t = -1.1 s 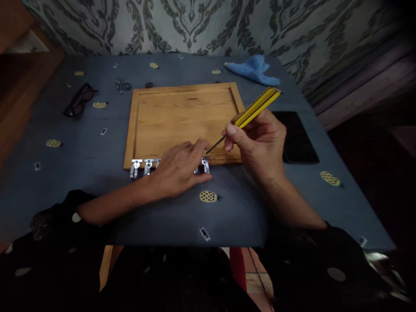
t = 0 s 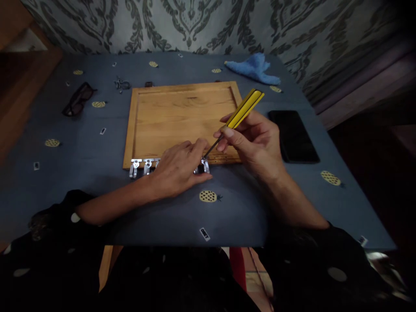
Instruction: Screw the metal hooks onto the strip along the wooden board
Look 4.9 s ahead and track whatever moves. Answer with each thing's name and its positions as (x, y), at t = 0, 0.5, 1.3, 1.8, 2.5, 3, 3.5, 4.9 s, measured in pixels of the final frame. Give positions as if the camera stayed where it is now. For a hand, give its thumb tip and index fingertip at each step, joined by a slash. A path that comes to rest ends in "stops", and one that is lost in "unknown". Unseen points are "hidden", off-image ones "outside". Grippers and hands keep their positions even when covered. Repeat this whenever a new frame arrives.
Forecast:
yellow-handled screwdriver: (236, 120) (235, 120) (237, 120) (235, 120) (237, 121) (237, 119) (244, 117) (237, 121)
right hand: (220, 132)/(221, 123) (216, 130)/(229, 128) (223, 123)/(234, 125) (217, 131)/(228, 127) (218, 130)/(224, 125) (221, 128)/(223, 127) (225, 122)/(231, 124) (215, 133)/(224, 130)

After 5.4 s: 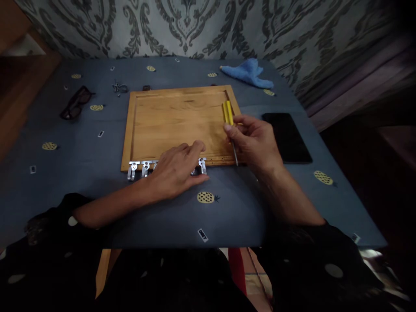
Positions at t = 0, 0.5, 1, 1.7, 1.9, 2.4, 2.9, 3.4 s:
yellow-handled screwdriver: (230, 127) (217, 131) stops
right hand: (218, 126)/(226, 123) (221, 138)/(222, 120) (224, 142)/(217, 137) (210, 171)/(203, 146) (206, 175)/(203, 148) (205, 172)/(203, 146) stops

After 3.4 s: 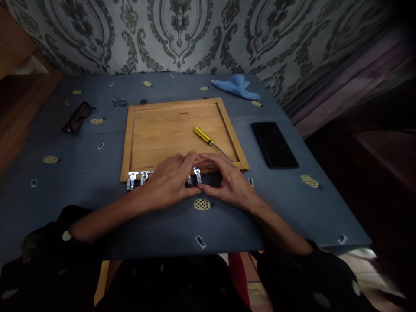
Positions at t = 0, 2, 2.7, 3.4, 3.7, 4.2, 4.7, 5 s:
left hand: (198, 187)/(198, 164) (221, 122)/(212, 116) (217, 132)/(214, 121) (217, 134)/(217, 123) (215, 135)/(223, 123) (216, 140)/(225, 126) (214, 139)/(221, 126) (211, 136)/(219, 123)

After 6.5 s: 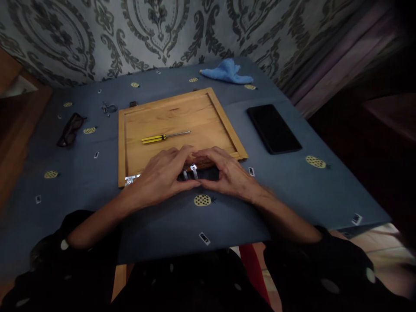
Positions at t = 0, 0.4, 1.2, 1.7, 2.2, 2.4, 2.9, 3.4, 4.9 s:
left hand: (200, 183)/(197, 154) (195, 178)/(196, 155) (194, 177)/(195, 154) (192, 178)/(195, 154) (180, 163)/(189, 149) (176, 158)/(186, 145) (176, 162)/(188, 148) (117, 119)/(118, 110) (110, 116)/(106, 110)

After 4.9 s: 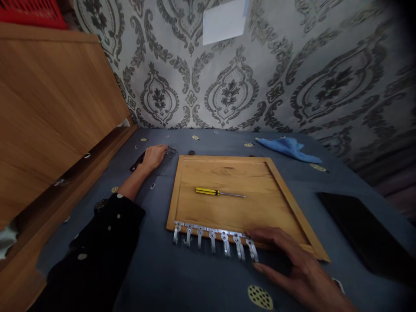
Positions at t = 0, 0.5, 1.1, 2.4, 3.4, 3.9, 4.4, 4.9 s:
left hand: (170, 154)/(168, 149) (160, 162)/(158, 159) (165, 156)/(164, 151) (167, 155)/(166, 149) (172, 150)/(170, 144) (178, 151)/(176, 146) (165, 148)/(163, 146) (163, 175)/(164, 176)
right hand: (254, 257)/(250, 234) (252, 256)/(247, 235) (253, 256)/(248, 235) (252, 256)/(247, 241) (252, 256)/(248, 243) (252, 257)/(247, 239) stops

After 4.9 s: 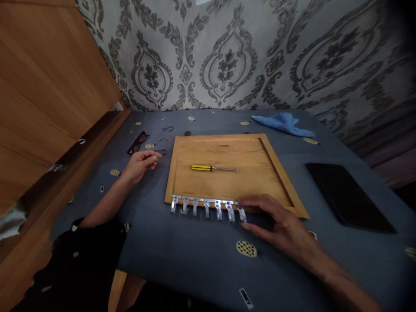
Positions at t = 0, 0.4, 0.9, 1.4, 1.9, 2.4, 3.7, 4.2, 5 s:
small metal screw: hidden hidden hidden hidden (158, 159) (176, 167) (240, 202) (244, 207) hidden
left hand: (159, 156)/(160, 157) (157, 158)/(155, 155) (160, 159)/(158, 153) (162, 157)/(159, 150) (159, 160)/(158, 159) (178, 168)/(175, 165) (238, 204)/(239, 206) (240, 205)/(242, 210) (241, 206)/(241, 210)
right hand: (241, 219)/(238, 205) (241, 220)/(239, 205) (240, 220)/(238, 206) (240, 220)/(238, 206) (241, 222)/(238, 206) (240, 222)/(239, 206) (241, 223)/(239, 200) (241, 223)/(239, 200) (243, 224)/(241, 196)

